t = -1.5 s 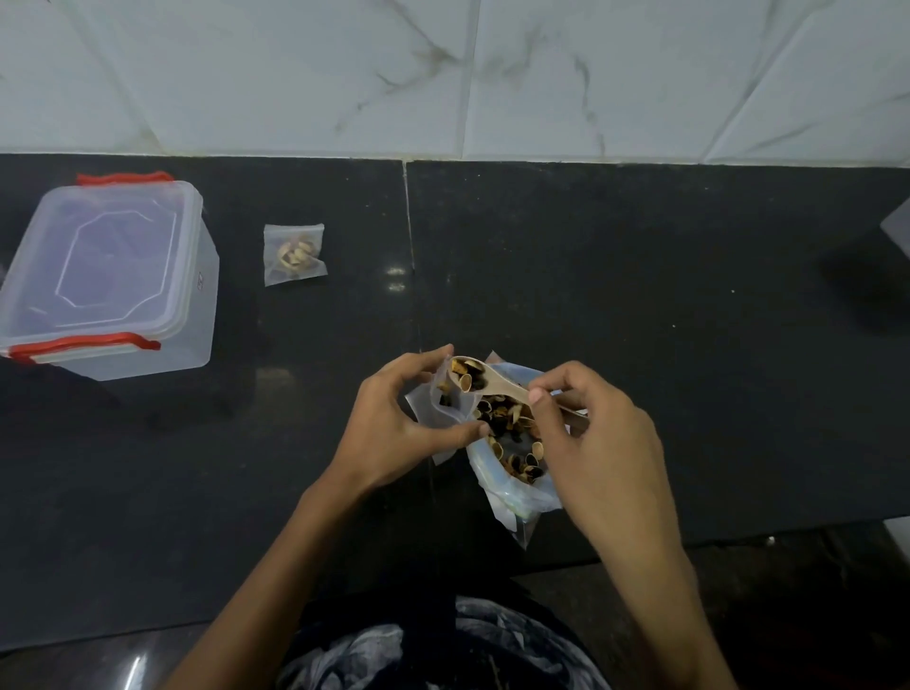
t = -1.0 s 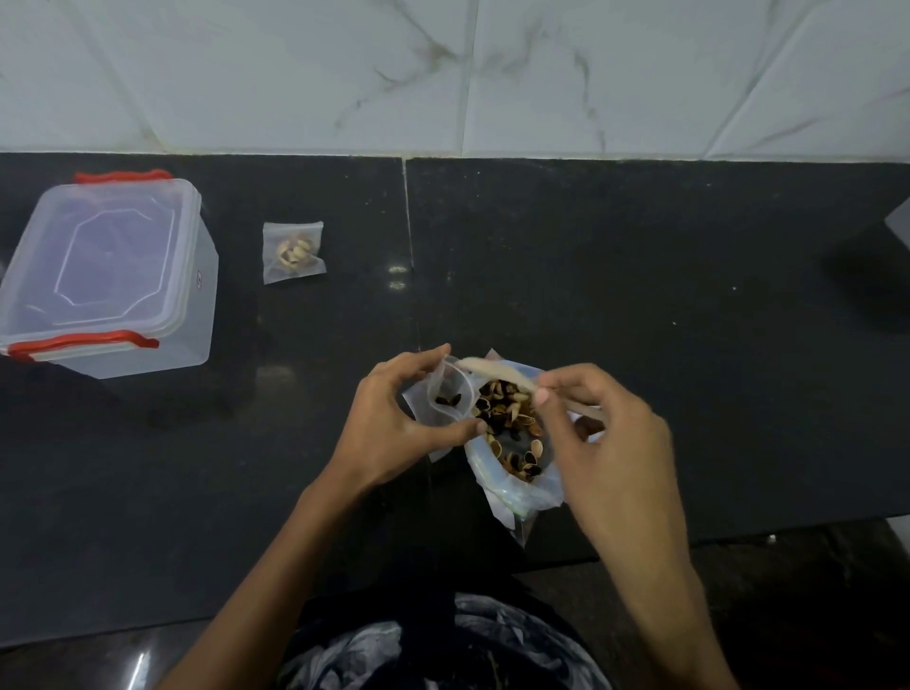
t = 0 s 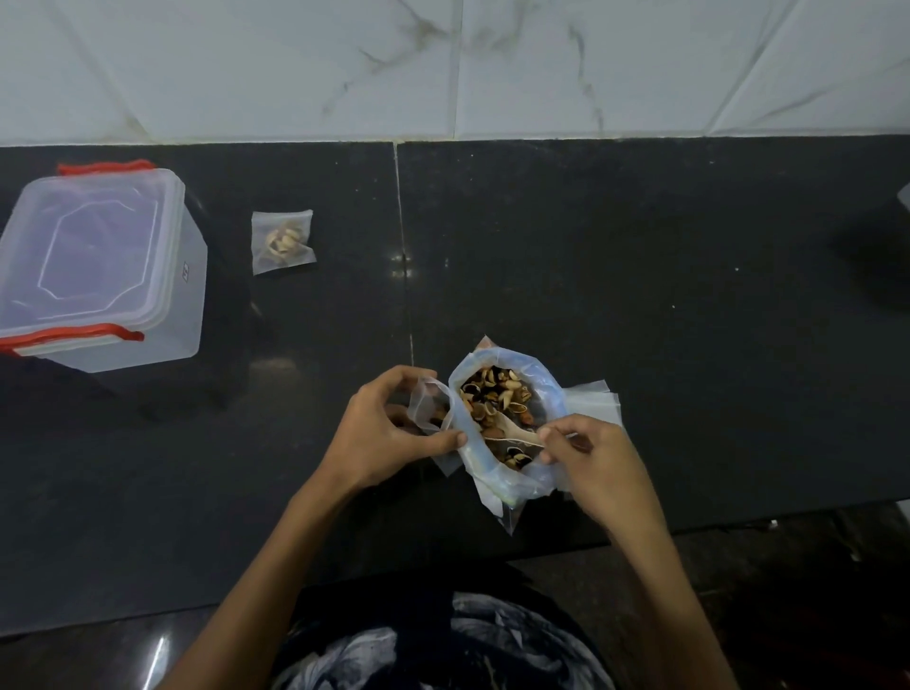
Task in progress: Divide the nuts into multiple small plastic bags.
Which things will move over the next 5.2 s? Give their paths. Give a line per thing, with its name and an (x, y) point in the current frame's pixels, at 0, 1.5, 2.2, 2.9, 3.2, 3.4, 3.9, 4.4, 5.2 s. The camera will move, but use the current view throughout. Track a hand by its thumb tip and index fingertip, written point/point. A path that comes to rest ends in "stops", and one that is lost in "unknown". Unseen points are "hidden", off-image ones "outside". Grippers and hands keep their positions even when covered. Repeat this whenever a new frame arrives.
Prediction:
wooden spoon: (535, 438) (554, 430) (539, 432) stops
small clear zip bag: (434, 418) (421, 400) (378, 370) (386, 380) (364, 342) (368, 393) (349, 396) (315, 403) (309, 391)
left hand: (462, 440)/(445, 376) (446, 426)/(419, 337) (408, 413)/(383, 335) (386, 410)/(370, 356) (394, 416)/(365, 342) (370, 373)/(358, 332) (323, 344)/(332, 349) (317, 359)/(283, 316) (265, 338)/(295, 363)
right hand: (540, 425)/(529, 432) (567, 418)/(564, 421) (385, 353)/(391, 353) (375, 341)/(368, 343) (378, 313)/(363, 325) (351, 346)/(347, 341) (368, 340)/(359, 352) (335, 351)/(330, 357) (321, 333)/(308, 339)

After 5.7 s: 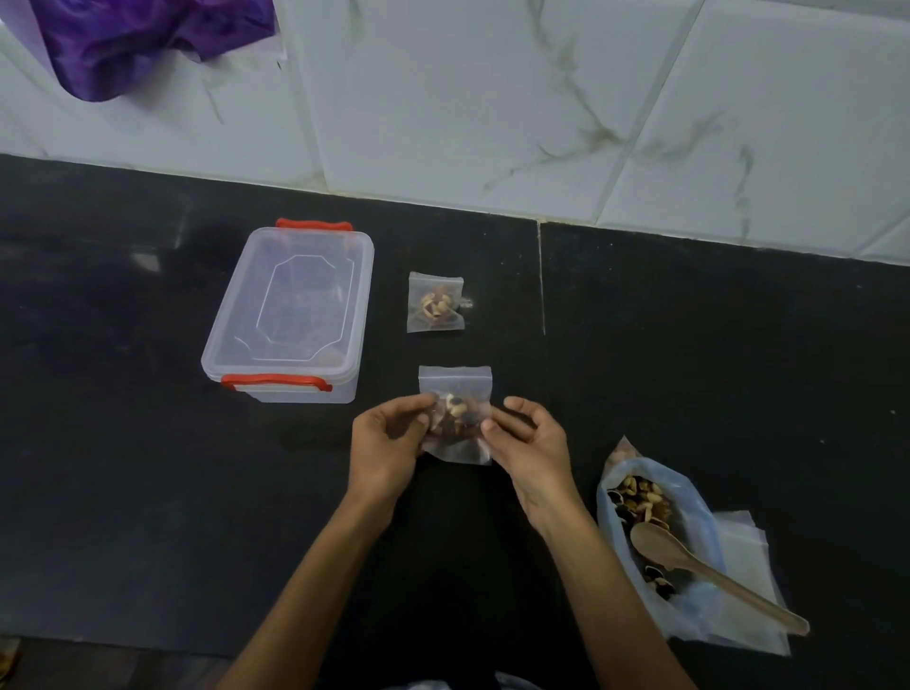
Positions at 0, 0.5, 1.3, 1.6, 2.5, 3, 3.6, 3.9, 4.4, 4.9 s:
small clear zip bag: (455, 414) (437, 332) stops
small clear zip bag: hidden hidden hidden hidden (768, 592) (624, 517) (526, 545) (514, 509) (503, 489) (505, 494)
left hand: (424, 417)/(437, 396) (411, 347)/(413, 313) (493, 449)/(474, 391) (537, 489)/(512, 428) (542, 491)/(509, 420) (520, 488)/(490, 421) (514, 489)/(525, 496) (515, 477)/(487, 443) (518, 482)/(530, 500) (523, 508)/(540, 518)
right hand: (482, 424)/(497, 400) (463, 339)/(463, 319) (519, 417)/(516, 385) (671, 520)/(658, 506) (775, 580)/(802, 571) (640, 510)/(658, 502) (549, 488)/(542, 459) (549, 481)/(542, 468) (513, 505)/(508, 497) (519, 521)/(518, 513)

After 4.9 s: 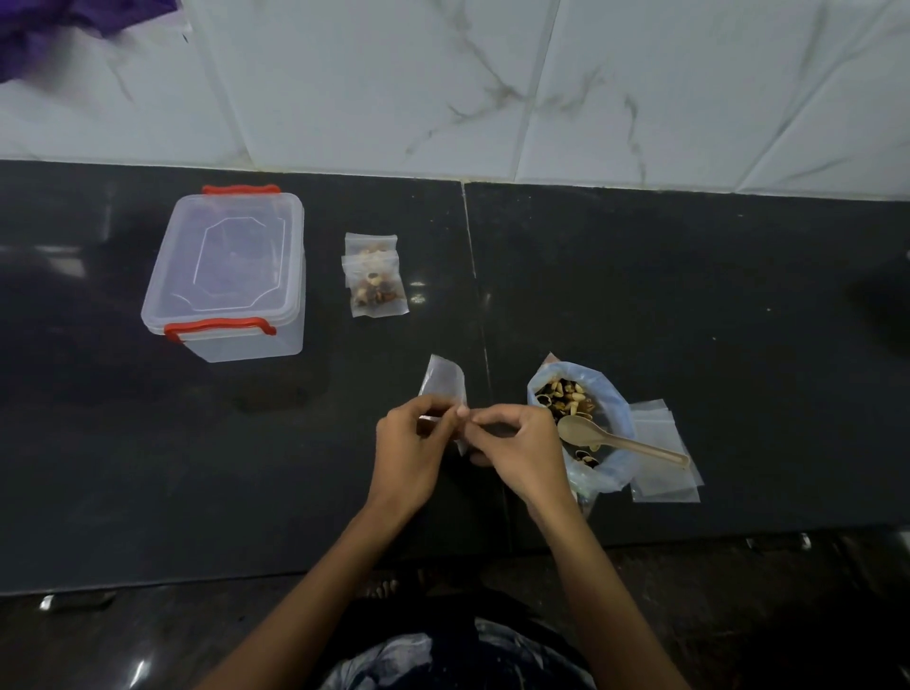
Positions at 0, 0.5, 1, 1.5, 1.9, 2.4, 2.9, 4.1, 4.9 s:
wooden spoon: (619, 442) (619, 442) (619, 442) (619, 442) (619, 442) (619, 442) (616, 440) (596, 433) (615, 445)
small clear zip bag: (444, 397) (453, 447) (437, 446) (438, 453) (464, 436) (477, 433) (499, 420) (518, 415) (505, 397)
left hand: (460, 404)/(474, 409) (448, 428)/(452, 446) (428, 430)/(437, 419) (403, 426)/(415, 446) (428, 412)/(444, 436) (488, 499)/(505, 381) (532, 452)/(513, 408) (559, 445)/(537, 408) (549, 427)/(522, 368)
right hand: (458, 419)/(458, 416) (475, 428)/(478, 428) (446, 467)/(441, 462) (434, 482)/(457, 449) (468, 464)/(462, 429) (482, 448)/(481, 445) (617, 418)/(622, 412) (591, 425)/(578, 417) (616, 439)/(611, 427)

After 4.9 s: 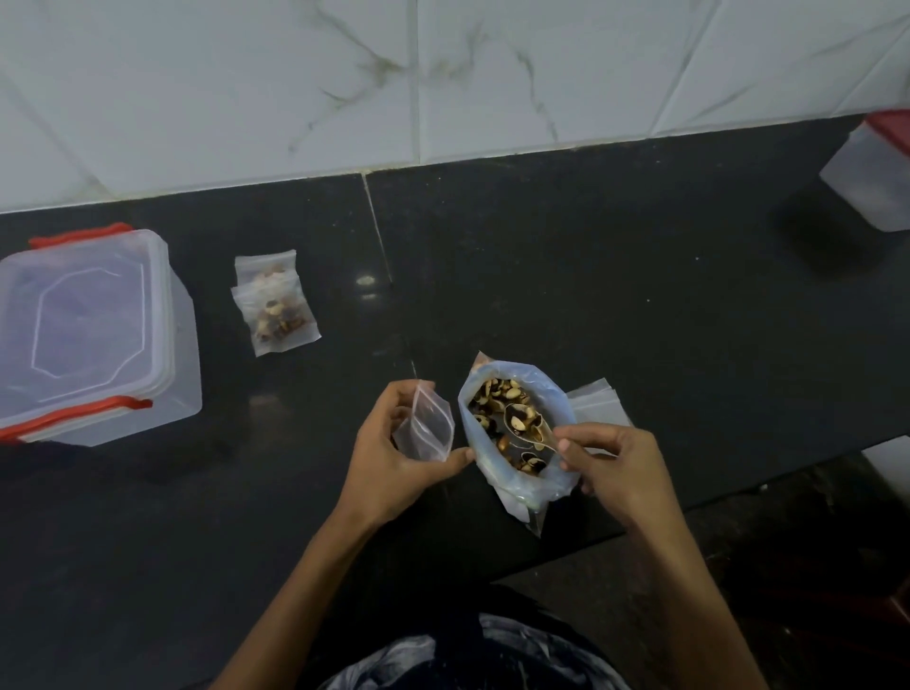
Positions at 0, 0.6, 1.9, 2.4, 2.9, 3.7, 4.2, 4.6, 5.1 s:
wooden spoon: (557, 447) (479, 454) (540, 418) (527, 437) (568, 443) (527, 428) (539, 403) (517, 432) (541, 438)
small clear zip bag: (425, 430) (429, 455) (450, 434) (452, 436) (447, 442) (454, 446) (450, 437) (449, 436) (443, 440)
left hand: (476, 456)/(442, 390) (481, 478)/(454, 416) (480, 444)/(462, 411) (481, 444)/(462, 412) (498, 449)/(458, 390) (495, 454)/(447, 387) (492, 451)/(466, 406) stops
right hand: (557, 442)/(549, 432) (478, 460)/(458, 433) (544, 416)/(536, 399) (526, 431)/(511, 419) (572, 446)/(558, 430) (535, 446)/(514, 417) (541, 418)/(528, 382) (518, 427)/(504, 414) (549, 438)/(535, 421)

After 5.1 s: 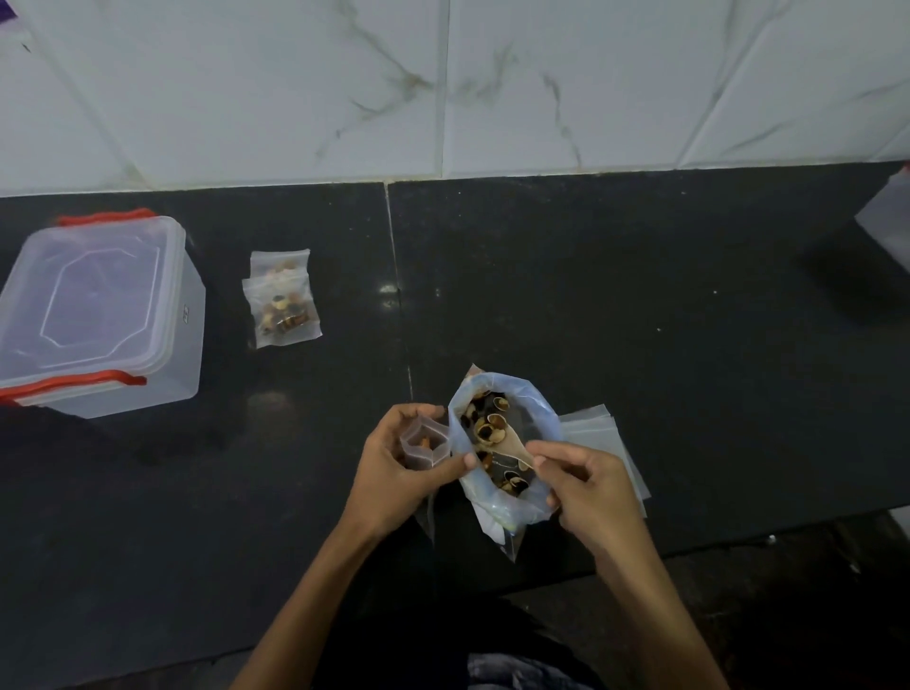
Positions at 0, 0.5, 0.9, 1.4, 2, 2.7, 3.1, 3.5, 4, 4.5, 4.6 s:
wooden spoon: (526, 457) (500, 459) (479, 458) (530, 452) stops
small clear zip bag: (425, 448) (425, 462) (421, 462) (413, 454) (374, 445) (338, 394) (330, 392) (320, 380) (315, 406) (295, 430) (298, 432)
left hand: (471, 465)/(450, 414) (473, 469)/(424, 400) (469, 469)/(421, 399) (437, 460)/(406, 425) (412, 470)/(365, 409) (358, 448)/(367, 436) (348, 430)/(343, 420) (343, 451)/(289, 379) (327, 437)/(291, 363) (285, 379)/(295, 376) (289, 380)/(299, 378)
right hand: (536, 458)/(524, 439) (504, 469)/(487, 442) (484, 490)/(464, 460) (522, 449)/(520, 438) (381, 427)/(380, 425) (334, 362)/(340, 361) (325, 360)/(325, 362) (330, 365)/(325, 359) (318, 379)/(321, 381) (320, 379)/(321, 347) (321, 375)/(325, 343)

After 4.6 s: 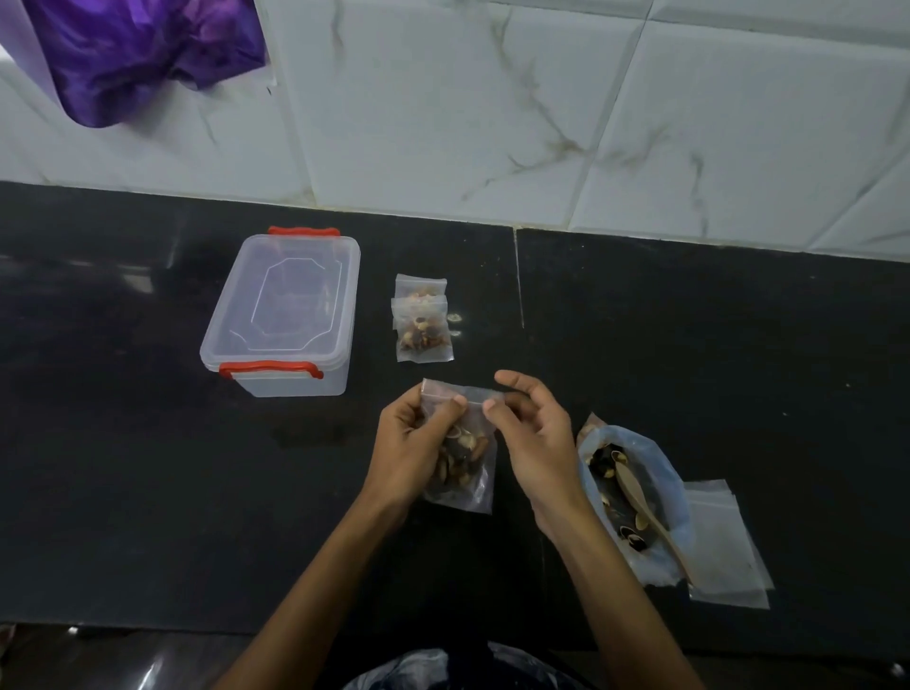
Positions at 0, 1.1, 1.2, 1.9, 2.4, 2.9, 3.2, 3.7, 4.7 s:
small clear zip bag: (459, 448) (467, 434) (464, 434) (458, 432) (453, 435) (440, 411) (442, 390) (423, 344) (423, 341)
left hand: (459, 400)/(469, 400) (457, 400)/(461, 412) (453, 403)/(459, 411) (444, 399)/(446, 405) (446, 402)/(450, 408) (408, 382)/(427, 385) (412, 392)/(395, 368) (399, 351)/(399, 322) (423, 372)/(415, 330)
right hand: (485, 400)/(492, 373) (466, 397)/(460, 398) (465, 398)/(457, 400) (474, 393)/(461, 404) (474, 392)/(466, 397) (469, 401)/(461, 382) (466, 389)/(461, 370) (449, 343)/(450, 330) (482, 358)/(474, 345)

